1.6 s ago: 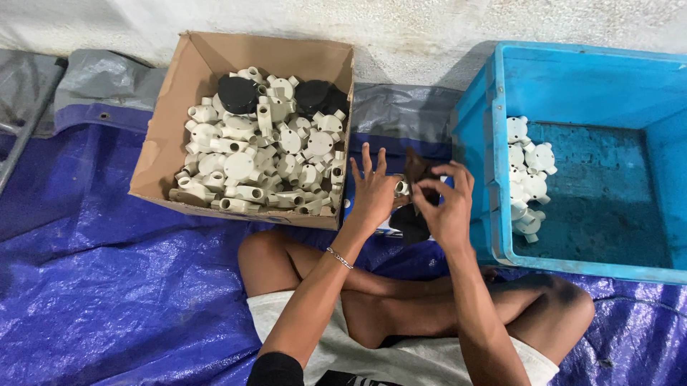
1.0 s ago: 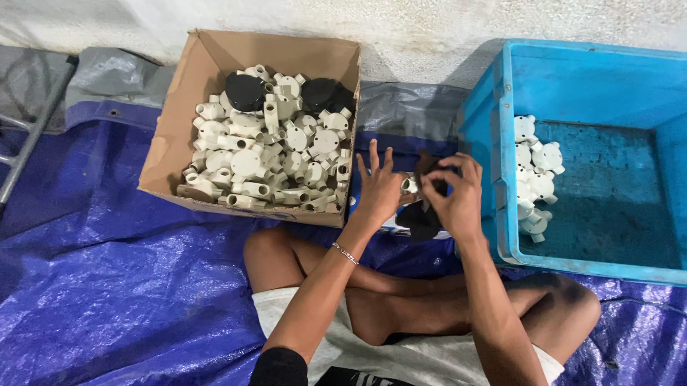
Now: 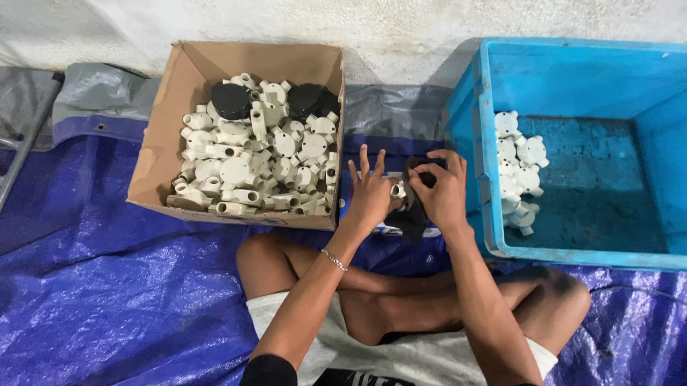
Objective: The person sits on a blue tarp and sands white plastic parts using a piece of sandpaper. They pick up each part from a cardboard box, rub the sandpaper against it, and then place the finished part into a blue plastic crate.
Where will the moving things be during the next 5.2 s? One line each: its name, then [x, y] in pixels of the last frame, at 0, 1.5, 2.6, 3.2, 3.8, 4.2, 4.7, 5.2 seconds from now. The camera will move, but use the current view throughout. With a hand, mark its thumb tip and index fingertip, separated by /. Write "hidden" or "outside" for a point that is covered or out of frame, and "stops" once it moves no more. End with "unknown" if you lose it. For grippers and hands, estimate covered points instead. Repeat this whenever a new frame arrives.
right hand: [415, 172]/[417, 173] [409, 189]/[414, 189] [413, 175]/[417, 176] [441, 177]/[449, 172] [421, 181]/[423, 181] [422, 181]/[424, 177] [417, 178]/[417, 174] [414, 183]/[416, 179]

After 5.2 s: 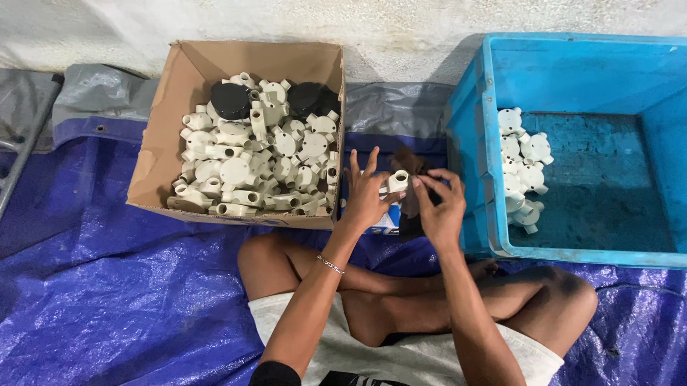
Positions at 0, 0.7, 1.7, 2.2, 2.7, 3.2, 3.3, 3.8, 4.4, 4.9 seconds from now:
dark brown sandpaper: [412, 194] [417, 193] [411, 196] [405, 179] [430, 181] [419, 191] [418, 191] [417, 191] [418, 186] [419, 196]
left hand: [407, 192]/[391, 176] [407, 196]/[394, 177] [398, 200]/[387, 181] [401, 199]/[384, 184] [410, 199]/[396, 181] [403, 198]/[391, 176] [411, 206]/[394, 185] [409, 197]/[393, 182] stops
right hand: [417, 182]/[419, 178] [421, 182]/[423, 179] [407, 169]/[407, 164] [408, 194]/[411, 191] [454, 162]/[451, 161] [425, 179]/[425, 178] [425, 177]/[424, 176] [418, 183]/[422, 182] [424, 186]/[425, 184] [425, 183]/[426, 181]

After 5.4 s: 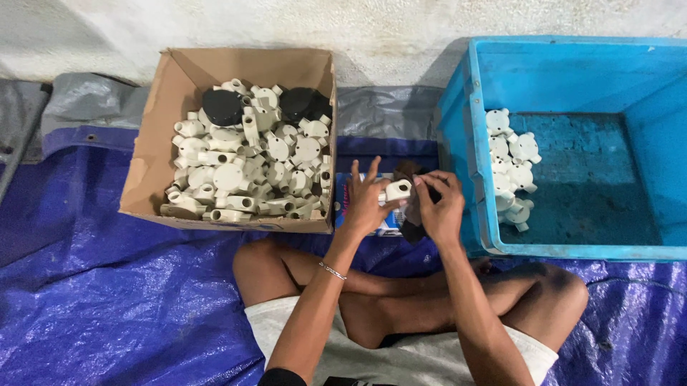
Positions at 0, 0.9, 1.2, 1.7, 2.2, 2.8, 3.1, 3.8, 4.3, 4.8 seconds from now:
white plastic junction box: [395, 191] [391, 187] [393, 188] [388, 187] [389, 176] [389, 177] [385, 178] [382, 183] stops
dark brown sandpaper: [413, 199] [410, 193] [421, 191] [426, 189] [410, 194] [407, 192] [408, 182] [404, 177] [400, 181] [404, 206]
left hand: [406, 204]/[392, 188] [403, 198]/[387, 186] [403, 197]/[389, 188] [392, 194]/[388, 179] [398, 182]/[387, 168] [404, 181]/[392, 177] [395, 177]/[387, 178] [382, 176]/[380, 190] [380, 167]/[367, 182] [388, 163]/[366, 172]
right hand: [418, 180]/[418, 178] [416, 195]/[416, 193] [446, 186]/[444, 184] [457, 173]/[450, 174] [410, 186]/[410, 184] [412, 169]/[413, 168] [409, 187]/[406, 185] [394, 190]/[392, 187] [403, 182]/[402, 180] [401, 198]/[402, 184]

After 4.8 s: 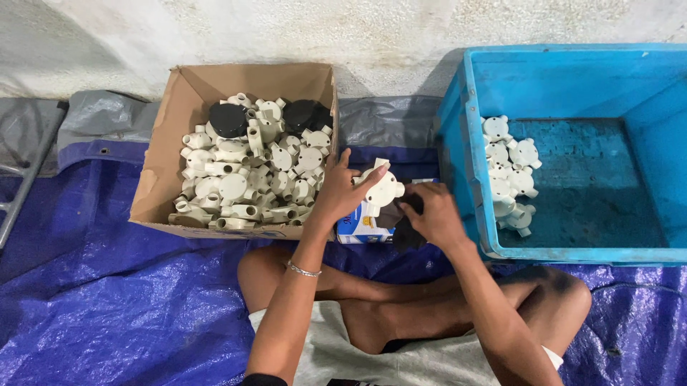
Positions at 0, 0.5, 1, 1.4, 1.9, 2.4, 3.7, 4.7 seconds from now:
white plastic junction box: [379, 189] [419, 193] [531, 155] [546, 157] [523, 173] [528, 157] [518, 173] [518, 173]
left hand: [386, 170]/[365, 179] [424, 158]/[419, 176] [525, 186]/[527, 123] [524, 166]/[545, 137] [511, 166]/[513, 165] [523, 149]/[521, 150] [296, 190]/[300, 190] [299, 177]/[294, 179]
right hand: [401, 205]/[401, 191] [436, 222]/[435, 152] [532, 194]/[553, 128] [540, 186]/[565, 138] [505, 191]/[524, 164] [511, 167]/[521, 144] [315, 190]/[311, 185] [303, 190]/[303, 176]

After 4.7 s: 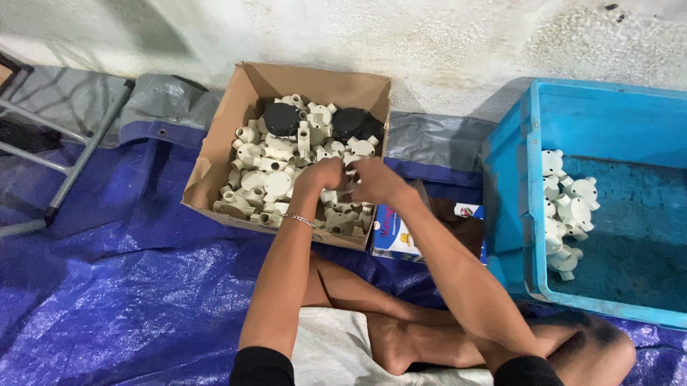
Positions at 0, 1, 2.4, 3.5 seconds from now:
dark brown sandpaper: [449, 223] [449, 223] [440, 219] [435, 219]
white plastic junction box: [348, 177] [396, 175] [415, 220] [414, 223]
left hand: [344, 181]/[338, 182] [417, 197]/[390, 170] [416, 239]/[415, 202] [412, 217]/[415, 205]
right hand: [348, 195]/[349, 180] [402, 193]/[411, 162] [432, 218]/[429, 206] [421, 220]/[422, 217]

